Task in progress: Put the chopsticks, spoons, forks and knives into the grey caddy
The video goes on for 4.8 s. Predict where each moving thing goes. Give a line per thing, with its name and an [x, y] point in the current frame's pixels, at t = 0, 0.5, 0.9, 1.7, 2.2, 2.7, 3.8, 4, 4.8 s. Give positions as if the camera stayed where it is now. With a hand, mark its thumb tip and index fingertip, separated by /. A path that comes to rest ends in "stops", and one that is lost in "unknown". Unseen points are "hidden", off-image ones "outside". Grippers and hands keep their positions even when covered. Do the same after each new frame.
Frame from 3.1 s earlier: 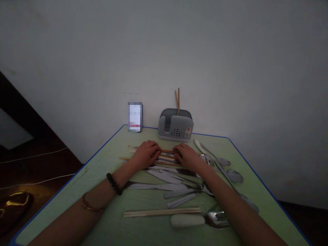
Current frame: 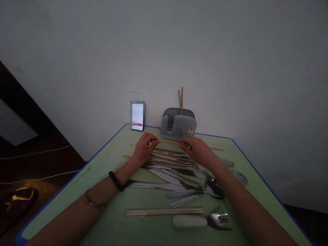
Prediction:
wooden chopstick: [189, 145] [189, 145] [188, 144] [191, 144] [190, 144] [190, 144] [202, 136] [202, 134] [206, 136]
left hand: [158, 140]/[158, 141] [156, 140]/[157, 138] [152, 138]/[154, 138] [155, 139]/[153, 137] [156, 139]/[156, 138] [155, 138]/[155, 137] [165, 131]/[165, 131] [165, 128]/[164, 130] [168, 132]/[167, 134]
right hand: [180, 145]/[179, 144] [180, 144]/[178, 143] [180, 143]/[178, 143] [181, 142]/[178, 143] [181, 143]/[178, 143] [181, 144]/[180, 144] [189, 136]/[188, 136] stops

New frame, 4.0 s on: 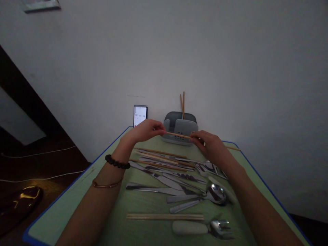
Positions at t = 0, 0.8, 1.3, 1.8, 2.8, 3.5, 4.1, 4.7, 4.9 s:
wooden chopstick: [201, 140] [206, 142] [205, 143] [204, 144] [214, 79] [194, 99] [185, 108] stops
wooden chopstick with pale tip: [162, 153] [162, 153] [162, 153] [162, 153] [162, 153] [162, 153] [163, 143] [184, 140] [197, 143]
left hand: [166, 132]/[165, 134] [170, 137]/[168, 138] [169, 139]/[169, 140] [169, 140]/[167, 141] [154, 156]/[158, 152] [152, 152]/[154, 153] [156, 144]/[159, 145] [166, 140]/[167, 142] [169, 138]/[168, 139]
right hand: [191, 139]/[189, 139] [189, 140]/[187, 140] [188, 141]/[185, 142] [187, 141]/[184, 142] [213, 73]/[206, 77] unknown

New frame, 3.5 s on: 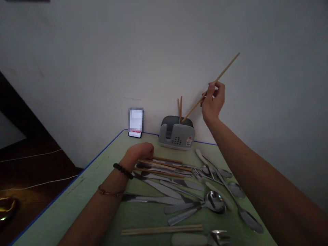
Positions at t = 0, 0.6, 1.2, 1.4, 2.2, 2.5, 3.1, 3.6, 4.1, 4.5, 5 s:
wooden chopstick: [192, 104] [182, 112] stops
wooden chopstick with pale tip: [161, 159] [162, 151] [186, 151] [200, 155] [216, 157] [217, 157] [216, 156] [213, 156] [216, 153] [217, 153] [219, 151]
left hand: [148, 158]/[150, 159] [152, 150]/[156, 150] [164, 146]/[164, 148] [167, 144]/[166, 145] [170, 147]/[171, 146] [168, 148]/[169, 149] [168, 148]/[167, 150] [169, 152]/[168, 153] [168, 145]/[168, 145] [171, 136]/[167, 139] [173, 135]/[166, 143]

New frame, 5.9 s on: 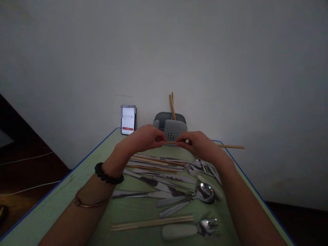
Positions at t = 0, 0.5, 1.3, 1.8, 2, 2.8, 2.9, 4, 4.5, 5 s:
wooden chopstick with pale tip: [202, 145] [202, 149] [204, 142] [204, 94] [213, 68] [172, 106] stops
left hand: [163, 142]/[165, 144] [161, 145]/[160, 148] [163, 128]/[163, 129] [163, 132]/[164, 132] [163, 136]/[163, 138] [154, 142]/[158, 141] [153, 142]/[158, 142] [147, 156]/[151, 151] [141, 161]/[147, 157] [145, 159]/[147, 156]
right hand: [178, 143]/[176, 145] [176, 146]/[176, 150] [182, 135]/[181, 137] [205, 78]/[197, 87] [216, 59]/[207, 67] [172, 110]/[171, 109] [172, 110]/[172, 110] [164, 154]/[162, 154] [169, 170]/[166, 164] [168, 163]/[169, 157]

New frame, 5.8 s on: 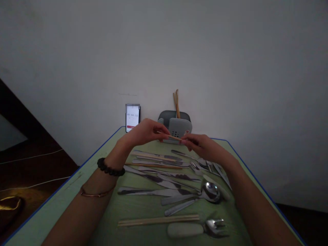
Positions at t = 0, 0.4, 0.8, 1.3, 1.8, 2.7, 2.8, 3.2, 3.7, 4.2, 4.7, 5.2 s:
light wooden chopstick: [192, 143] [202, 142] [211, 142] [210, 142] [212, 145] [209, 142] [208, 141] [206, 138] [207, 139] [206, 140] [198, 132] [214, 70]
left hand: [168, 137]/[169, 136] [170, 133]/[168, 138] [172, 140]/[164, 146] [171, 140]/[166, 146] [170, 136]/[172, 135] [167, 139]/[166, 143] [169, 139]/[165, 145] [168, 141]/[165, 146] [171, 134]/[165, 141] [172, 137]/[163, 143] [169, 132]/[165, 137] [163, 140]/[163, 141]
right hand: [183, 142]/[180, 145] [184, 138]/[182, 141] [182, 140]/[181, 142] [181, 140]/[180, 142] [185, 139]/[183, 143] [181, 140]/[180, 140] [181, 140]/[180, 140] [181, 140]/[179, 140] [181, 138]/[180, 138] [180, 139]/[178, 139] [194, 116]/[189, 123] [216, 62]/[206, 70]

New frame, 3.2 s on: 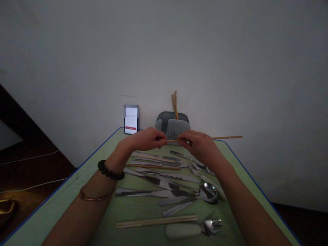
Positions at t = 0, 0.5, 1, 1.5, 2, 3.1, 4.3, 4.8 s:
light wooden chopstick: [203, 139] [205, 140] [203, 142] [196, 134] [211, 73] [176, 106] stops
left hand: [166, 142]/[163, 147] [169, 135]/[163, 142] [170, 138]/[161, 144] [167, 133]/[163, 138] [162, 141]/[162, 142] [158, 155]/[160, 152] [163, 174]/[166, 160] [156, 162]/[157, 153]
right hand: [179, 141]/[177, 141] [179, 139]/[178, 139] [178, 140]/[176, 140] [191, 118]/[186, 124] [213, 65]/[203, 72] [181, 140]/[179, 134] [187, 166]/[192, 154] [204, 166]/[208, 158]

